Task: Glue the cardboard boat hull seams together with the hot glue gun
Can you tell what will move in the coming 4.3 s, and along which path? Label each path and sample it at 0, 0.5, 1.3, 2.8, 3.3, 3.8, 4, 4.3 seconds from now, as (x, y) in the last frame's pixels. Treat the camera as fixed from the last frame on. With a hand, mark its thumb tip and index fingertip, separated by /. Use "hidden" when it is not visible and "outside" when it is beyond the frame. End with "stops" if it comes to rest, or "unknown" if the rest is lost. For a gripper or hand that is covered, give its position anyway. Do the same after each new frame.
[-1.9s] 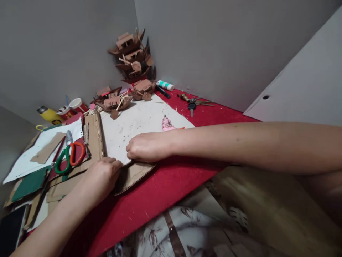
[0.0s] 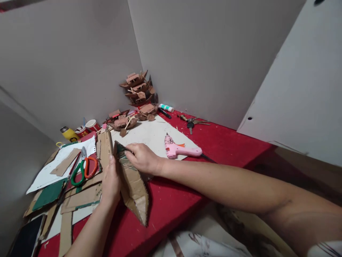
cardboard boat hull: (132, 184) (134, 186) (136, 189) (141, 195) (141, 199) (137, 186) (136, 184) (128, 181)
left hand: (113, 155)/(119, 154) (120, 154)/(118, 145) (120, 156)/(118, 152) (120, 157)/(125, 161) (121, 157)/(126, 164) (106, 153)/(122, 148) (113, 158)/(132, 151) (113, 163)/(118, 150)
right hand: (126, 152)/(126, 157) (127, 152)/(128, 160) (123, 155)/(122, 158) (122, 158)/(129, 164) (122, 161)/(129, 166) (121, 151)/(120, 155) (119, 151)/(116, 151) (118, 150)/(114, 146)

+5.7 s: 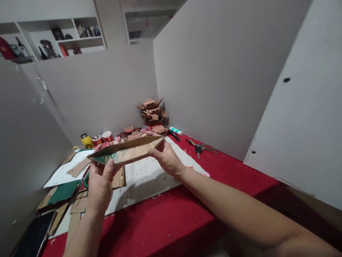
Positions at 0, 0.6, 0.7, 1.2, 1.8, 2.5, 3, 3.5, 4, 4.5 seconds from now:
cardboard boat hull: (127, 151) (129, 149) (130, 150) (128, 154) (132, 158) (143, 170) (147, 174) (149, 174) (141, 166) (147, 163)
left hand: (112, 159)/(105, 148) (103, 152)/(110, 150) (103, 152)/(110, 150) (109, 155)/(116, 157) (105, 155)/(113, 159) (146, 178)/(142, 176) (151, 184)/(151, 182) (151, 182)/(148, 180) (142, 176)/(139, 169) (158, 169)/(158, 157)
right hand: (149, 150)/(146, 132) (147, 149)/(144, 137) (146, 149)/(144, 140) (151, 140)/(146, 143) (155, 138)/(153, 141) (149, 166)/(145, 162) (151, 168)/(146, 160) (151, 166)/(144, 158) (152, 157)/(143, 145) (147, 152)/(142, 145)

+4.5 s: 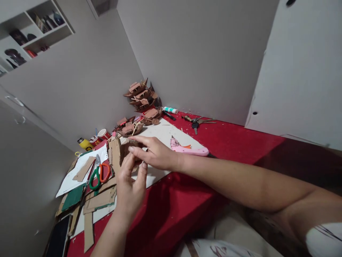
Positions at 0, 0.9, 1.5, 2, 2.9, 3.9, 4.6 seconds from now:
cardboard boat hull: (134, 161) (154, 204) (156, 202) (155, 202) (154, 195) (155, 194) (146, 187)
left hand: (146, 164)/(144, 150) (138, 164)/(136, 164) (139, 167)/(137, 166) (139, 165)/(139, 167) (136, 166)/(139, 167) (135, 165)/(138, 162) (126, 164)/(128, 160)
right hand: (130, 150)/(126, 142) (142, 164)/(142, 165) (146, 165)/(146, 166) (144, 165)/(146, 166) (140, 166)/(140, 164) (140, 168)/(143, 171) (137, 170)/(136, 169)

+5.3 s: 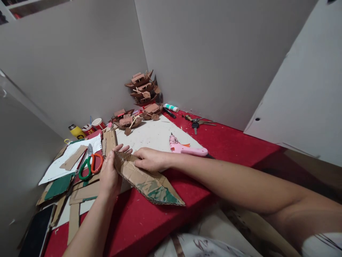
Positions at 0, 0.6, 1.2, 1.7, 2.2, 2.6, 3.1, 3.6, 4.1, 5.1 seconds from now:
cardboard boat hull: (147, 182) (146, 185) (148, 191) (152, 189) (148, 180) (129, 163) (140, 172) (137, 172) (107, 157) (111, 149)
left hand: (114, 149)/(122, 145) (112, 149)/(123, 146) (110, 146)/(123, 155) (103, 145)/(118, 146) (124, 154)/(126, 153) (104, 151)/(105, 150) (120, 156)/(119, 155) (118, 156)/(117, 153) (91, 157)/(90, 157) (89, 150)/(92, 148)
right hand: (137, 164)/(137, 169) (134, 165)/(136, 170) (135, 174)/(139, 176) (137, 171)/(140, 174) (134, 161)/(138, 165) (129, 155)/(129, 155) (136, 161)/(128, 161) (132, 160)/(127, 159) (127, 152)/(124, 142) (132, 136)/(136, 141)

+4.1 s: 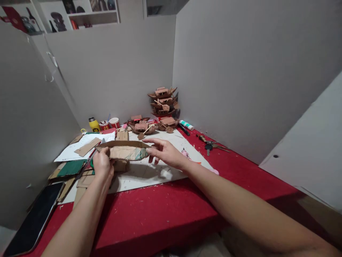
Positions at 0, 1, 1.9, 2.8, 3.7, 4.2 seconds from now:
cardboard boat hull: (124, 151) (130, 144) (143, 138) (147, 166) (143, 178) (144, 181)
left hand: (109, 147)/(108, 147) (110, 140)/(112, 139) (110, 138)/(114, 138) (138, 148)/(141, 152) (145, 155)/(141, 151) (146, 155)/(144, 154)
right hand: (145, 150)/(141, 142) (153, 138)/(154, 143) (164, 127)/(160, 130) (155, 136)/(156, 144) (149, 158)/(147, 155) (149, 157)/(149, 158)

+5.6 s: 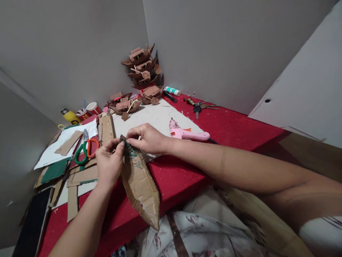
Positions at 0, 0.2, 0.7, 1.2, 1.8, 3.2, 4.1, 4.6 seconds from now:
cardboard boat hull: (139, 182) (140, 182) (142, 183) (143, 184) (141, 180) (145, 168) (146, 174) (136, 162)
left hand: (126, 141)/(126, 140) (126, 142)/(126, 141) (128, 142)/(126, 140) (128, 141)/(126, 141) (132, 142)/(127, 139) (122, 141)/(123, 138) (125, 144)/(128, 145) (115, 135)/(118, 133)
right hand: (129, 141)/(127, 145) (129, 141)/(127, 145) (129, 139)/(125, 140) (128, 139)/(127, 141) (133, 137)/(129, 137) (133, 142)/(129, 146) (129, 144)/(126, 148) (131, 134)/(130, 139)

